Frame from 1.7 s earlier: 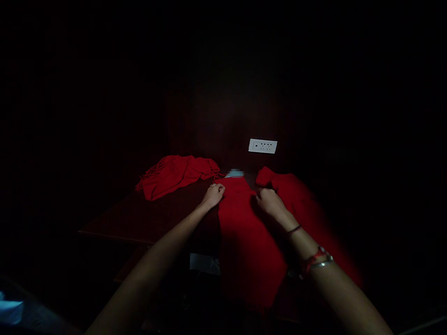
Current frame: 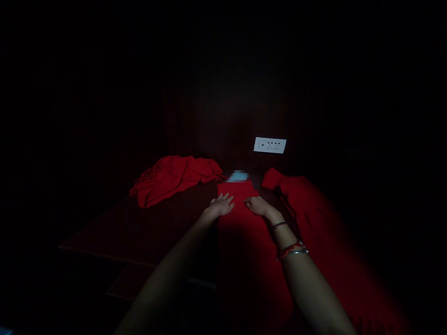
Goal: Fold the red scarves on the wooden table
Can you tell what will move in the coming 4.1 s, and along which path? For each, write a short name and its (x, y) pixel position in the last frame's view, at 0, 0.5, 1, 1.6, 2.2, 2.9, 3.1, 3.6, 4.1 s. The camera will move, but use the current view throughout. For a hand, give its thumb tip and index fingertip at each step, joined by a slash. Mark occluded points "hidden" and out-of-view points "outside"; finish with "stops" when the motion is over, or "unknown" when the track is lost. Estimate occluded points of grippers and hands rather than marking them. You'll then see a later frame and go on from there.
left hand: (234, 204)/(233, 197) (235, 203)/(232, 190) (236, 205)/(228, 195) (232, 201)/(229, 192) (230, 199)/(221, 188) (229, 193)/(219, 183) (235, 208)/(229, 195) (226, 210)/(222, 201) (236, 225)/(235, 208)
right hand: (247, 204)/(241, 203) (242, 199)/(240, 194) (240, 198)/(237, 195) (250, 201)/(243, 197) (231, 192)/(236, 182) (241, 187)/(247, 179) (242, 222)/(245, 205) (252, 231)/(256, 213) (251, 241)/(254, 219)

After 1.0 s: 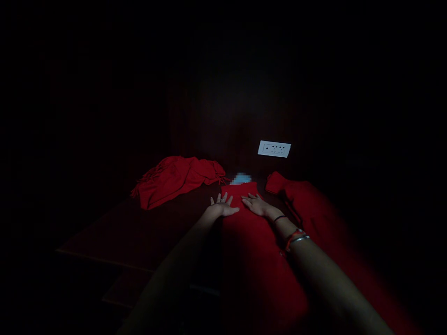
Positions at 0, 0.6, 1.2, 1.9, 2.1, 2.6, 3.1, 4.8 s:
red fringed scarf: (254, 246) (251, 247) (252, 239) (255, 245) (251, 248) (251, 256) (255, 254) (254, 240)
left hand: (240, 208)/(231, 198) (236, 204)/(232, 195) (234, 202)/(225, 190) (233, 196)/(222, 186) (241, 212)/(234, 199) (232, 214)/(226, 205) (242, 230)/(240, 212) (236, 202)/(234, 199)
right hand: (245, 202)/(241, 198) (255, 205)/(247, 200) (235, 195)/(240, 185) (246, 190)/(251, 182) (248, 227)/(250, 209) (260, 237)/(262, 218) (257, 247)/(259, 224) (242, 199)/(242, 198)

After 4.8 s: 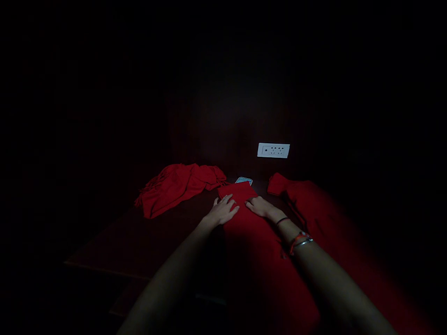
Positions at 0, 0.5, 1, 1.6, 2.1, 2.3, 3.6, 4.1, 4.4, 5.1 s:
red fringed scarf: (258, 244) (255, 240) (257, 244) (257, 247) (259, 252) (261, 254) (268, 263) (267, 259) (267, 262) (263, 252)
left hand: (238, 206)/(236, 203) (233, 203)/(228, 195) (231, 204)/(227, 195) (234, 208)/(237, 206) (232, 210)/(236, 205) (233, 206)/(236, 201) (234, 250)/(237, 252) (241, 264)/(248, 243) (234, 234)/(240, 231) (229, 209)/(232, 203)

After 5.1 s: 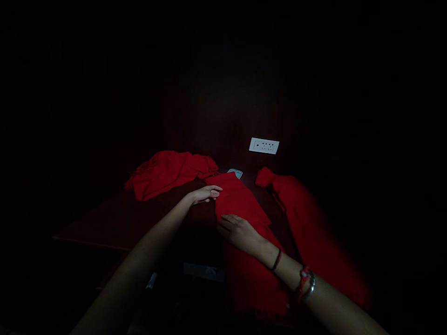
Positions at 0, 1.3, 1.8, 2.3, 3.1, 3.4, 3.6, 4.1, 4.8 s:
red fringed scarf: (248, 233) (243, 230) (243, 231) (243, 232) (245, 235) (245, 235) (245, 235) (245, 235) (239, 229)
left hand: (219, 196)/(223, 191) (208, 207)/(213, 198) (205, 210)/(216, 197) (208, 200)/(220, 190) (224, 222)/(229, 200) (222, 244)/(230, 214) (222, 237)/(229, 209) (220, 208)/(216, 195) (218, 204)/(221, 204)
right hand: (222, 234)/(218, 231) (225, 249)/(218, 250) unknown

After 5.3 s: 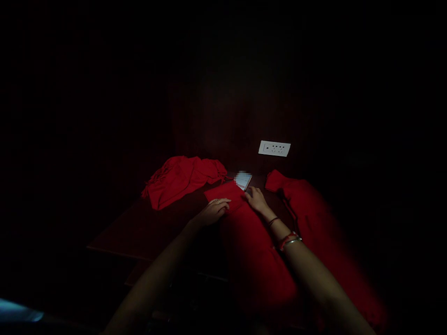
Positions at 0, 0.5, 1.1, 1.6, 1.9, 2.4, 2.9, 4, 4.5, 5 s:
red fringed scarf: (251, 238) (253, 240) (251, 245) (249, 245) (257, 248) (261, 251) (253, 245) (254, 245) (297, 221) (295, 234)
left hand: (225, 211)/(230, 212) (222, 205)/(224, 194) (227, 227)/(230, 214) (224, 219)/(224, 216) (222, 216)/(222, 214) (219, 213)/(220, 210) (236, 225)/(238, 212) (233, 210)/(228, 202) (286, 167)/(276, 140) (283, 200)/(279, 195)
right hand: (245, 196)/(247, 190) (243, 207)/(245, 196) (253, 251)/(257, 227) (281, 265)/(277, 243) (286, 260)/(281, 240) (293, 262)/(284, 241) (255, 244)/(255, 226) (258, 209)/(254, 206) (329, 170)/(337, 140) (311, 192)/(319, 186)

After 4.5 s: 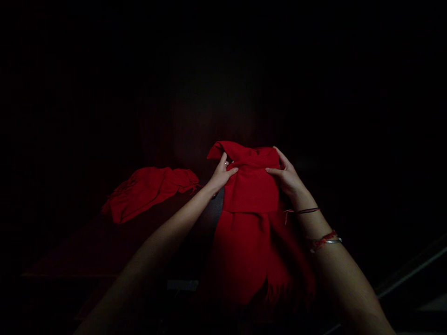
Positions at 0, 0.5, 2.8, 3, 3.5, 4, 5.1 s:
red fringed scarf: (247, 212) (259, 230) (275, 241) (275, 239) (277, 236) (281, 229) (274, 225)
left hand: (239, 169)/(231, 148) (247, 201)/(245, 198) (261, 224)/(254, 211) (260, 221)/(257, 207) (252, 202)/(253, 205) unknown
right hand: (266, 168)/(272, 147) (270, 191)/(277, 186) (286, 214)/(287, 205) (287, 213)/(287, 202) (281, 198)/(284, 194) (283, 188)/(282, 188) (254, 188)/(258, 181)

